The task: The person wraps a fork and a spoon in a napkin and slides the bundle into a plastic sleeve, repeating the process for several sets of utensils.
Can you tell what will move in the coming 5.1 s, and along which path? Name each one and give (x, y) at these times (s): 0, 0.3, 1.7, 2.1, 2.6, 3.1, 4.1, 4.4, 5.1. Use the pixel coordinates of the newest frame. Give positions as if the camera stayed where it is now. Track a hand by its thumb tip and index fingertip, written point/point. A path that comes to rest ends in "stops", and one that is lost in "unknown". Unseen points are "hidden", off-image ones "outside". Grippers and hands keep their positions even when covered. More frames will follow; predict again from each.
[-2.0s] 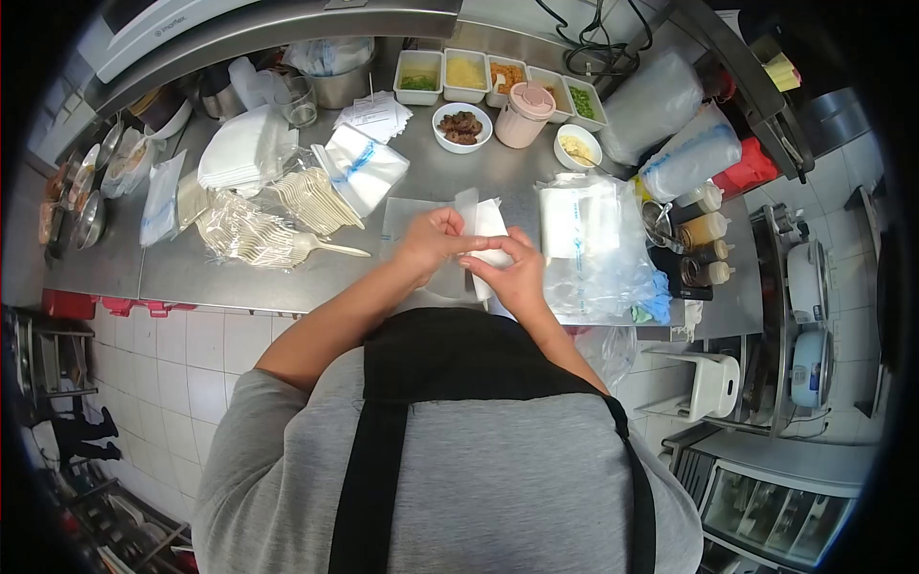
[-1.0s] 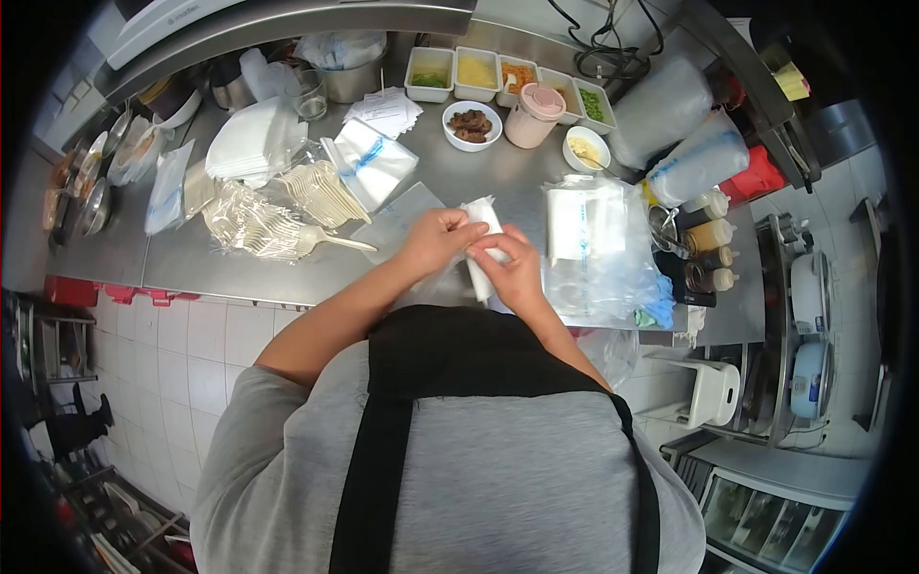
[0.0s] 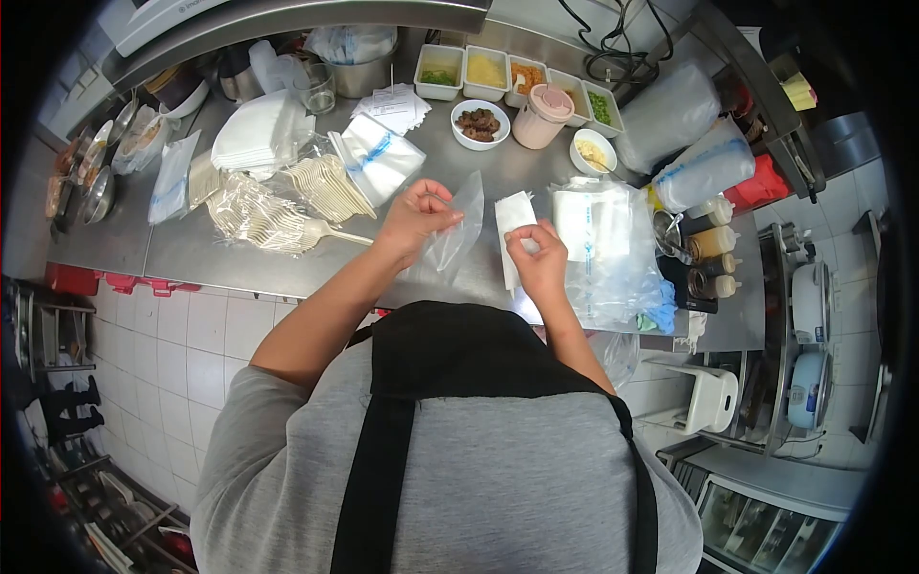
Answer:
white napkin-wrapped utensil bundle: (515, 232) (510, 229) (498, 234) (469, 253) (462, 250) (465, 244) (586, 218) stops
clear plastic sleeve with blue stripe: (451, 237) (453, 243) (521, 242) (493, 248) (493, 254) (489, 242) (601, 252) (602, 245) (605, 234)
left hand: (462, 215)/(451, 200) (472, 210)/(461, 205) (535, 323)/(583, 314) (454, 220)/(464, 172) (463, 216)/(461, 208) (453, 222)/(455, 208) (499, 250)/(515, 216) (440, 265)/(452, 230) (254, 155)/(255, 140)
right hand: (501, 239)/(508, 236) (501, 236)/(509, 234) (491, 243)/(488, 220) (481, 262)/(474, 235) (476, 270)/(463, 253) (506, 297)/(523, 234) (583, 221)/(594, 192) (565, 227)/(580, 199) (411, 175)/(411, 172)

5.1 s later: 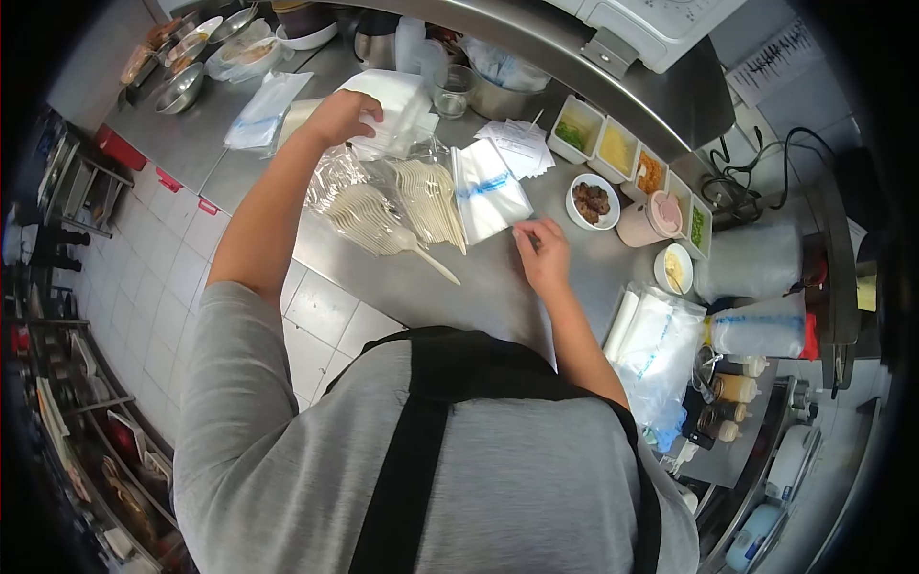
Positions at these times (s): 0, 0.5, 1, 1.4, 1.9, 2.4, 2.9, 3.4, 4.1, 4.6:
white paper napkin: (388, 98) (388, 97) (387, 97) (386, 97) (540, 202) (543, 285) stops
cream plastic fork: hidden hidden hidden hidden hidden (457, 221) (469, 240) (531, 294) (491, 282) (482, 287)
cream plastic spoon: (428, 257) (428, 257) (428, 257) (428, 257) (433, 264) (438, 271) (443, 277) (461, 299) (466, 306) (469, 289)
left hand: (367, 135)/(374, 119) (366, 130)/(371, 122) (365, 128)/(371, 120) (365, 124)/(368, 120) (530, 266)/(540, 253) (441, 291)/(450, 283) (434, 281)/(440, 271) (473, 329)/(483, 324) (438, 304)/(445, 286) (435, 300)/(438, 292)
right hand: (518, 233)/(519, 230) (531, 270)/(531, 264) (530, 274)/(529, 270) (529, 275)/(530, 269) (626, 257)/(625, 246) (466, 252)/(472, 247) (490, 269)/(496, 270) (555, 322)/(564, 310) (502, 306)/(507, 298) (494, 311)/(499, 304)

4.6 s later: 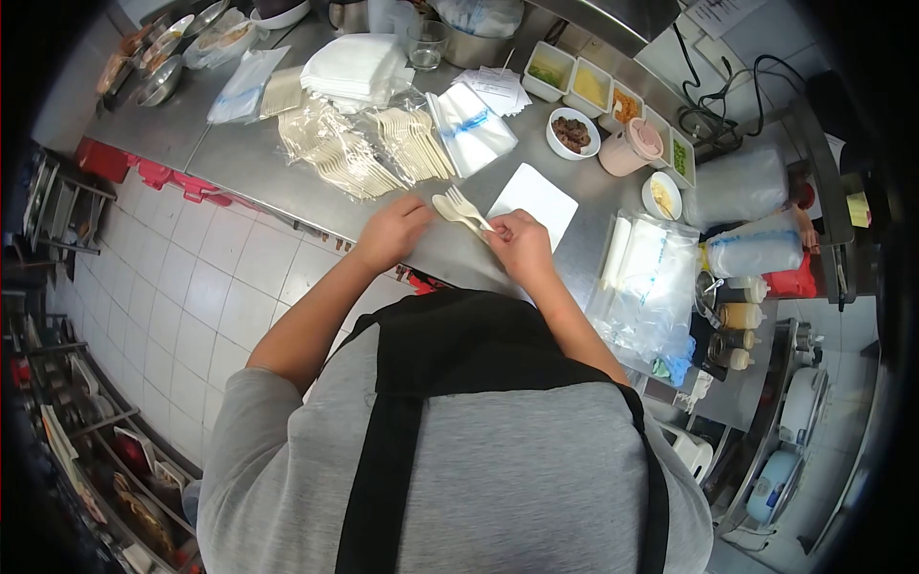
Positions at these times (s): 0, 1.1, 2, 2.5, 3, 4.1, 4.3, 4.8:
white paper napkin: (534, 205) (536, 212) (550, 197) (564, 206) (568, 214) (630, 349) (642, 347) (643, 326)
cream plastic fork: (472, 212) (538, 200) hidden hidden hidden hidden hidden hidden
cream plastic spoon: (459, 217) (533, 202) hidden hidden hidden hidden hidden hidden
blue cloth: (678, 362) (678, 362) (678, 362) (678, 362) (678, 362) (681, 368) (689, 368) (717, 242)
left hand: (427, 228)/(429, 219) (502, 236)/(504, 232) (533, 184)/(541, 175) (432, 85)/(434, 68) (262, 133)/(247, 129) (679, 352)/(679, 346) (713, 359)/(709, 355) (748, 232)/(752, 225)
right hand: (487, 235)/(492, 228) (543, 217)/(552, 208) (557, 189)/(562, 179) (572, 211)/(580, 179) (578, 225)/(570, 208) (619, 367)/(625, 347) (628, 369)/(633, 350) (636, 345)/(636, 331)

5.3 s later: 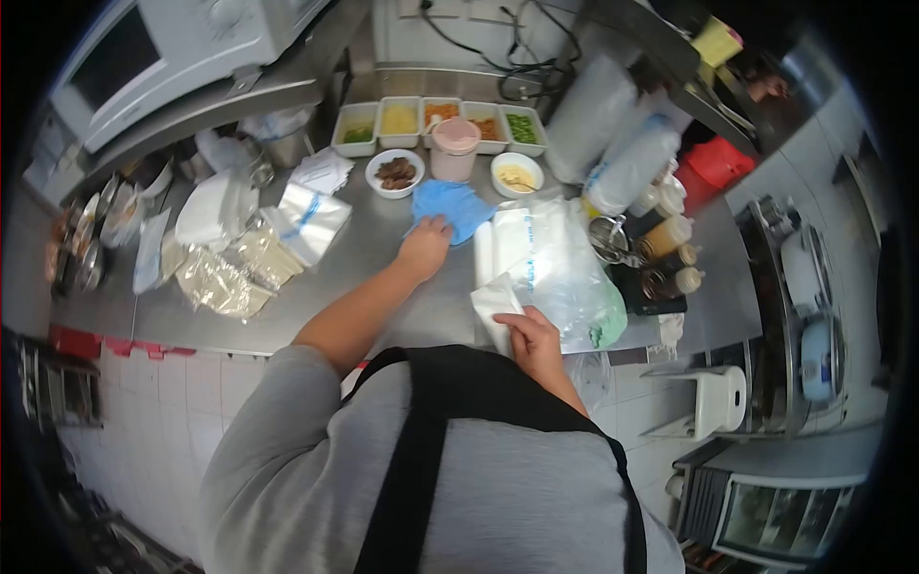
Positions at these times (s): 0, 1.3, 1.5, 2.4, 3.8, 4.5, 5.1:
white paper napkin: (497, 307) (383, 281) (383, 266) (436, 303) (496, 233) (451, 224) (416, 220)
clear plastic sleeve with blue stripe: (309, 222) (283, 242) (279, 248) (355, 290) (393, 242) (425, 182) (432, 181)
left hand: (446, 243)/(445, 233) (252, 265)/(247, 266) (237, 271)/(243, 266) (408, 311)/(410, 299) (361, 223)/(390, 200) (444, 300)/(478, 274) (414, 290)/(473, 268)
right hand: (516, 328)/(500, 316) (402, 295)/(380, 290) (400, 291)/(384, 287) (405, 338)/(428, 319) (476, 254)/(483, 251) (443, 274)/(453, 253) (424, 276)/(421, 252)

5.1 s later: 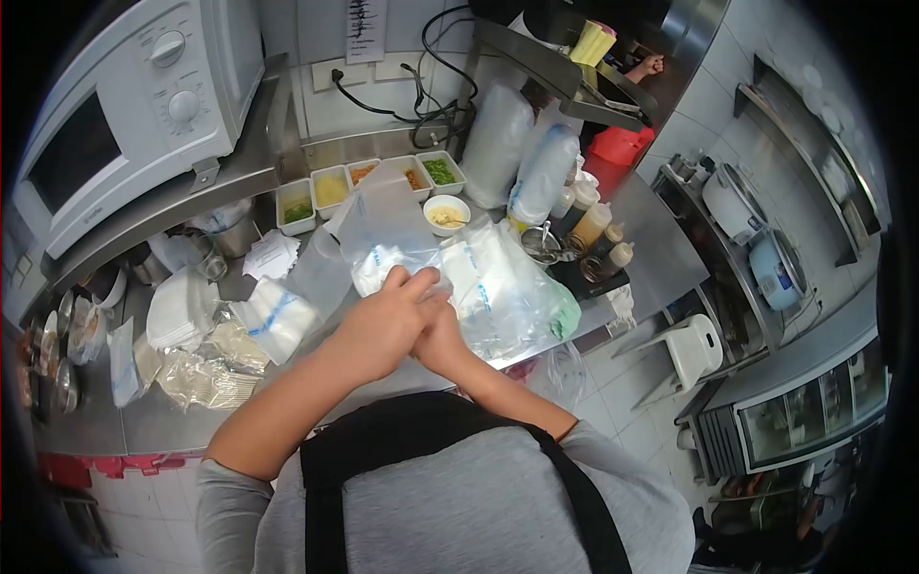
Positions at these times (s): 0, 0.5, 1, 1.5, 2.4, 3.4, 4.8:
white paper napkin: (382, 273) (414, 247) (391, 289) (397, 262) (381, 361) (348, 354) (440, 284)
clear plastic sleeve with blue stripe: (388, 237) (377, 215) (360, 279) (405, 251) (387, 354) (365, 345) (459, 293)
left hand: (402, 329)/(444, 297) (412, 326)/(444, 292) (371, 312)/(381, 289) (417, 338)/(448, 301) (345, 323)/(349, 324) (323, 333)/(325, 328) (436, 248)/(430, 228)
right hand: (402, 319)/(394, 299) (427, 276)/(422, 249) (405, 335)/(391, 299) (398, 296)/(399, 264) (409, 373)/(388, 365) (387, 371)/(373, 362) (480, 287)/(473, 272)

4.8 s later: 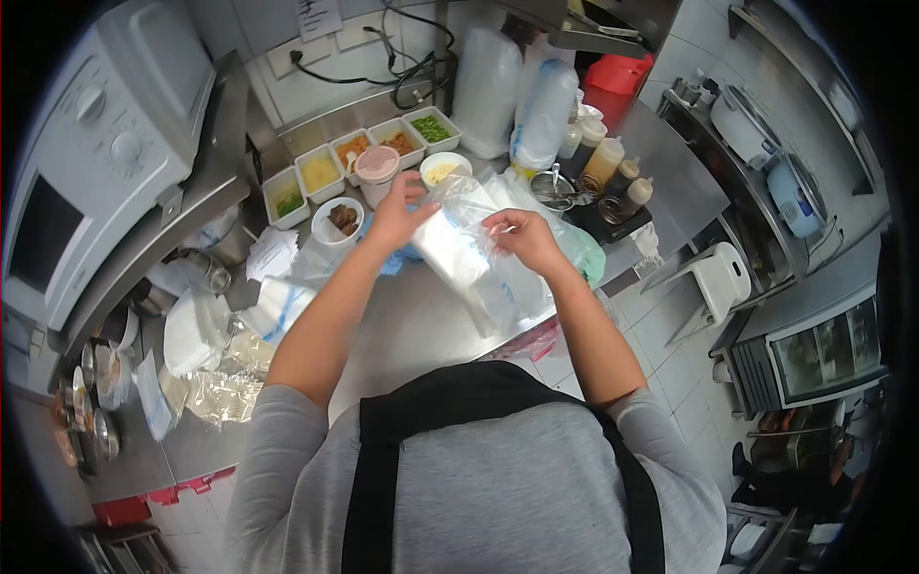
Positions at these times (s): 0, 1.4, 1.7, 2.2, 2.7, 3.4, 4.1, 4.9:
white paper napkin: (449, 251) (469, 241) stops
clear plastic sleeve with blue stripe: (471, 258) (498, 250) stops
white paper napkin: hidden hidden (186, 332) (186, 332) (183, 326) (185, 327) (240, 272) (363, 323)
left hand: (437, 214)/(428, 194) (426, 292)/(418, 265) (349, 381)/(341, 384) (211, 373)/(208, 374) (189, 359)/(185, 350) (188, 356)/(186, 350) (255, 312)/(248, 296) (289, 409)/(286, 400)
right hand: (493, 248)/(483, 233) (642, 93)/(646, 91) (590, 116)/(588, 103) (435, 316)/(427, 311) (411, 348)/(406, 343) (409, 350)/(406, 344) (436, 313)/(431, 309) (294, 373)/(278, 362)

